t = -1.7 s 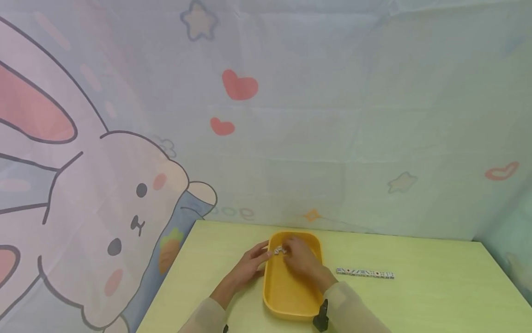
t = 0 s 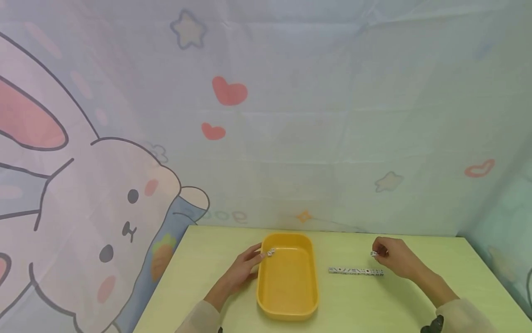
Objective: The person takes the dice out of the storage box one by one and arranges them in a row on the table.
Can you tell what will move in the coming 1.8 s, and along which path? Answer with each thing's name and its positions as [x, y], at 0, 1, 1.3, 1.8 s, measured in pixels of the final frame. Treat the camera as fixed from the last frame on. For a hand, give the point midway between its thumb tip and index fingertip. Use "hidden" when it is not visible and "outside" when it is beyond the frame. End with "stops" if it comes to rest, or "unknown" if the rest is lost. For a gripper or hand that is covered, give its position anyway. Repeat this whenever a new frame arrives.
small white die: [374, 253] [388, 275] [387, 273] [386, 270]
right hand: [364, 250] [375, 266] [357, 257] [309, 245]

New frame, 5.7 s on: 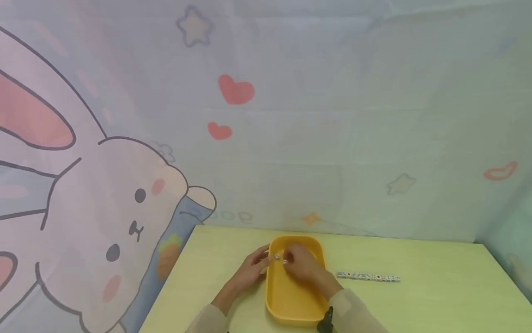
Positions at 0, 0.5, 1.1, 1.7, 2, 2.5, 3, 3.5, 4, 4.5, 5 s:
small white die: [285, 262] [281, 261] [359, 256] [406, 270] [402, 273] [403, 276] [403, 279] stops
right hand: [282, 257] [279, 257] [351, 252] [395, 265] [392, 268] [386, 263] [338, 249] [285, 246] [272, 255] [273, 258] [274, 260]

